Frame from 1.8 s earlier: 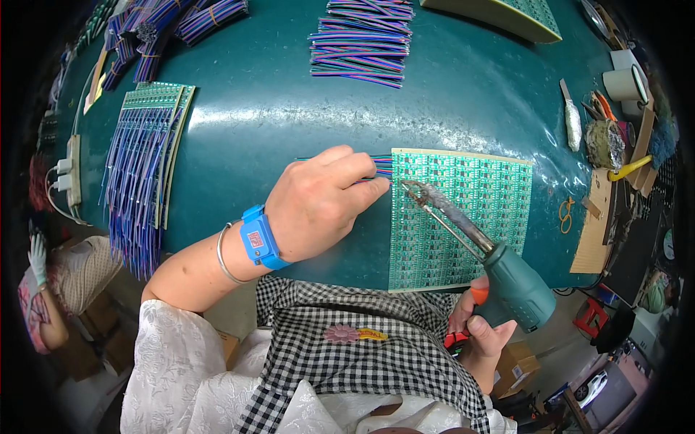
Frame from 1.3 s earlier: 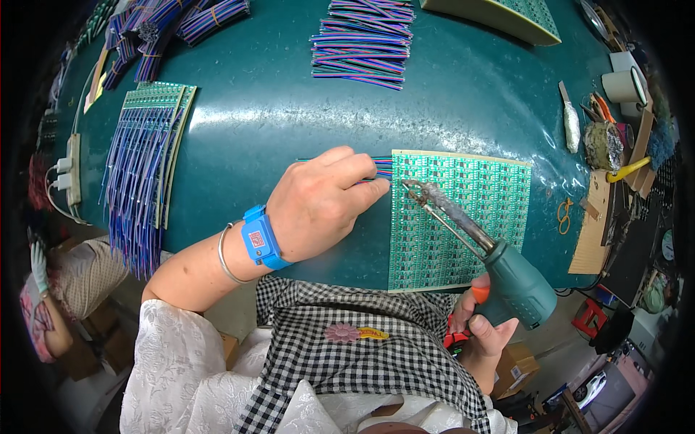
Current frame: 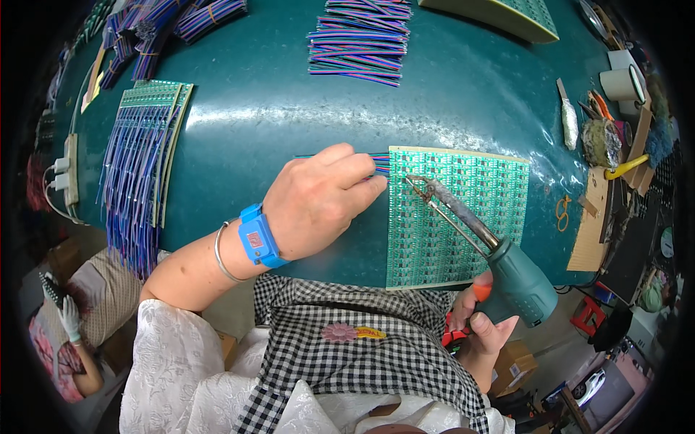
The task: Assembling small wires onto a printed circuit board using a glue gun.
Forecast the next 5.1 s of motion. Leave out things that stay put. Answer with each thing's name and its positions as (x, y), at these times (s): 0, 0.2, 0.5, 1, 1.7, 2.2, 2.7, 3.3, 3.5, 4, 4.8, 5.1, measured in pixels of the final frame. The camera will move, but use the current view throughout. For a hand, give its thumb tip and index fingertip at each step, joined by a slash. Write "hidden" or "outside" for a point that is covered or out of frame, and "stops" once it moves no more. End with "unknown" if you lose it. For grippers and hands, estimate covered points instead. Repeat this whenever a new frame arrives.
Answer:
green soldering gun: (506, 260) (496, 261) (500, 260) (493, 257) (493, 255) (547, 261) (631, 240) (611, 269) (589, 269) (532, 277) (489, 269) (508, 268)
short multicolored ribbon wire: hidden hidden hidden hidden hidden hidden hidden hidden (372, 80) (358, 179) (354, 188) (356, 188)
left hand: (351, 195)/(379, 181) (350, 195)/(378, 181) (350, 194)/(378, 181) (352, 193)/(380, 182) (354, 193)/(380, 182) (347, 193)/(378, 181) (352, 183)/(379, 180) (361, 88)/(357, 80) (376, 78)/(368, 68) (360, 196)/(381, 187) (358, 200)/(381, 193) (356, 201)/(380, 191)
right hand: (475, 317)/(480, 274) (468, 319)/(473, 274) (469, 316)/(475, 271) (463, 316)/(467, 267) (463, 314)/(470, 269) (511, 320)/(512, 267) (613, 249)/(617, 231) (576, 296)/(587, 262) (549, 308)/(563, 265) (494, 333)/(504, 280) (461, 319)/(469, 289) (476, 320)/(477, 288)

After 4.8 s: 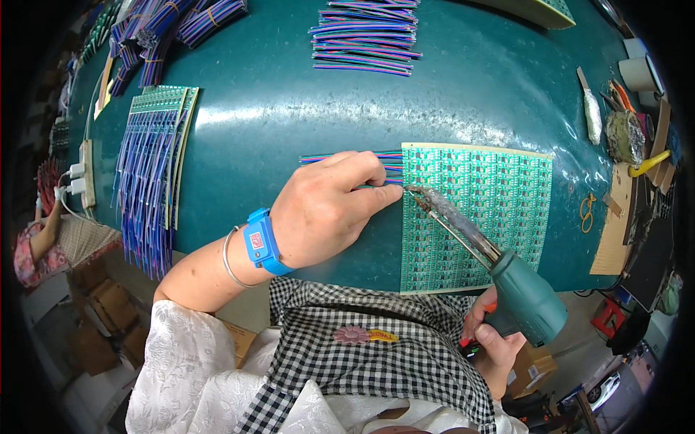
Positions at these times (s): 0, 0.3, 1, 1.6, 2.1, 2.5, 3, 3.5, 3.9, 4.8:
green soldering gun: (510, 272) (530, 272) (513, 275) (518, 273) (516, 278) (521, 277) (515, 278) (515, 277) (526, 275) (654, 270)
short multicolored ribbon wire: (367, 187) (369, 187) (370, 188) (370, 187) (370, 188) (371, 189) (371, 189) (378, 187) (379, 187) (349, 190)
left hand: (372, 199)/(396, 192) (370, 200)/(395, 190) (368, 203)/(395, 191) (369, 203)/(393, 191) (366, 203)/(392, 192) (364, 206)/(393, 193) (365, 206)/(392, 194) (366, 215)/(392, 194) (366, 220)/(391, 196) (340, 128)/(353, 117)
right hand: (479, 326)/(489, 292) (493, 328)/(497, 292) (477, 329)/(490, 299) (481, 328)/(492, 286) (480, 334)/(491, 289) (482, 332)/(491, 284) (479, 332)/(494, 291) (480, 333)/(488, 299) (487, 332)/(495, 291) (638, 302)/(649, 263)

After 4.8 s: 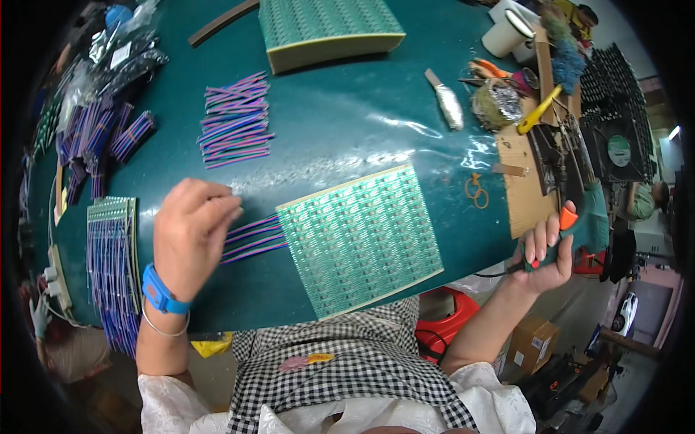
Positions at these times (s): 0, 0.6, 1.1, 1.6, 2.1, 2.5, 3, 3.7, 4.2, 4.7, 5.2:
green soldering gun: (576, 201) (544, 201) (512, 220) (463, 243) (428, 286) (416, 283) (419, 281) (418, 280) (425, 283) stops
short multicolored ribbon wire: hidden (258, 155) (266, 145) (253, 170) (277, 246) (280, 249) (286, 251) stops
short multicolored ribbon wire: hidden hidden (257, 155) (255, 212) stops
left hand: (229, 211)/(232, 202) (252, 160)/(248, 154) (254, 149)/(251, 148) (240, 182)/(248, 163) (277, 262)/(289, 252) (273, 264)/(285, 250) (274, 267)/(284, 252) (271, 269)/(284, 253) stops
right hand: (571, 237)/(568, 198) (516, 242)/(519, 207) (482, 280)/(484, 231) (437, 311)/(439, 260) (412, 344)/(409, 296) (396, 342)/(396, 298) (396, 335)/(403, 310) (395, 337)/(402, 316) (401, 336)/(405, 306) stops

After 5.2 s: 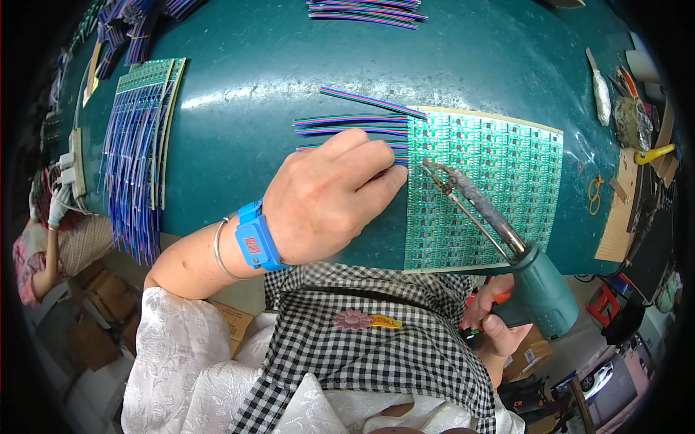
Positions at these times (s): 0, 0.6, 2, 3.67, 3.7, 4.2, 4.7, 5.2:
green soldering gun: (534, 266) (535, 266) (531, 269) (637, 231) (638, 231) (628, 231) (606, 247) (586, 268)
stack of wired circuit boards: (138, 149) (138, 149) (138, 149) (136, 154) (134, 154) (109, 152) (116, 161) (116, 161)
short multicolored ribbon wire: (380, 170) (382, 171) (384, 172) (352, 179) stops
short multicolored ribbon wire: hidden hidden hidden hidden hidden hidden (390, 27) (405, 32)
short multicolored ribbon wire: hidden hidden hidden hidden hidden hidden (390, 32) (404, 38)
left hand: (363, 193)/(395, 172) (361, 195)/(397, 172) (364, 200)/(398, 172) (170, 165)/(142, 134) (169, 164)/(142, 135) (134, 188)/(112, 167) (385, 31)/(381, 21) (391, 39)/(398, 35)
right hand: (488, 318)/(496, 282) (490, 321)/(499, 282) (485, 324)/(496, 278) (605, 252)/(613, 219) (605, 253)/(612, 219) (594, 258)/(602, 220) (562, 293)/(579, 242) (536, 316)/(555, 262)

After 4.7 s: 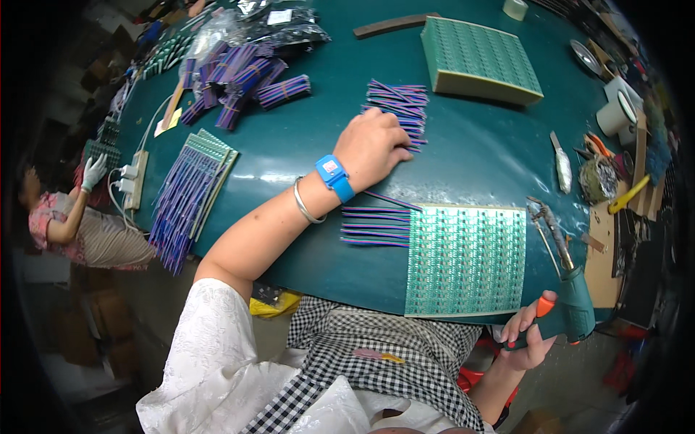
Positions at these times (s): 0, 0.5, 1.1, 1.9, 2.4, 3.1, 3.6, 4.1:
green soldering gun: (571, 283) (555, 304) (529, 308) (506, 331) (497, 327) (508, 320) (498, 323) (502, 323)
short multicolored ribbon wire: (406, 148) (413, 154) (373, 177) (389, 254) stops
short multicolored ribbon wire: (406, 151) (412, 157) (366, 179) (357, 180) stops
left hand: (403, 150)/(401, 144) (405, 158)/(409, 156) (371, 183)/(373, 177) (384, 265)/(405, 257) stops
right hand: (534, 326)/(549, 287) (513, 347)/(529, 306) (491, 356)/(505, 315) (471, 377)/(486, 336) (459, 366)/(476, 337) (473, 362)/(485, 331) (463, 362)/(477, 338) (467, 364)/(482, 334)

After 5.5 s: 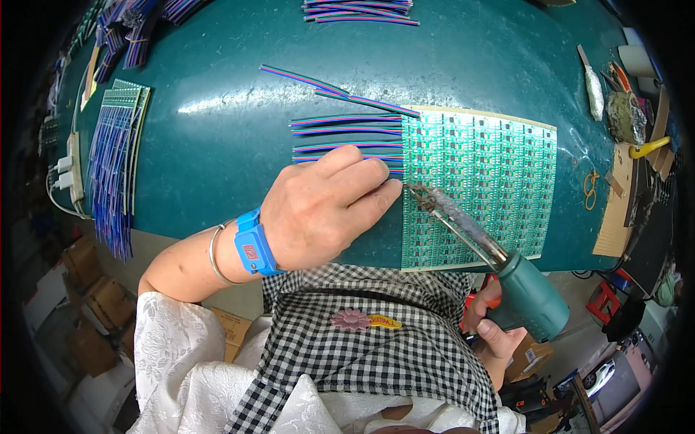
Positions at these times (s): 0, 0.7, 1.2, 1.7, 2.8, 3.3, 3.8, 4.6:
green soldering gun: (517, 273) (531, 276) (513, 276) (537, 275) (629, 261) (658, 214) (575, 279) (513, 282)
short multicolored ribbon wire: (367, 103) (367, 103) (367, 103) (367, 103) (367, 103) (368, 96) (365, 187) (365, 193)
short multicolored ribbon wire: (375, 184) (377, 183) (380, 183) (382, 182) (392, 180) stops
left hand: (358, 205)/(392, 187) (357, 211)/(392, 185) (357, 215)/(390, 186) (357, 217)/(390, 187) (357, 194)/(384, 183) (379, 110)/(372, 94) (365, 199)/(391, 188) (361, 209)/(392, 196)
right hand: (475, 325)/(487, 286) (488, 327)/(500, 283) (474, 325)/(487, 288) (491, 328)/(502, 279) (588, 302)/(602, 253) (632, 218)/(639, 201) (524, 320)/(549, 270) (473, 331)/(487, 288)

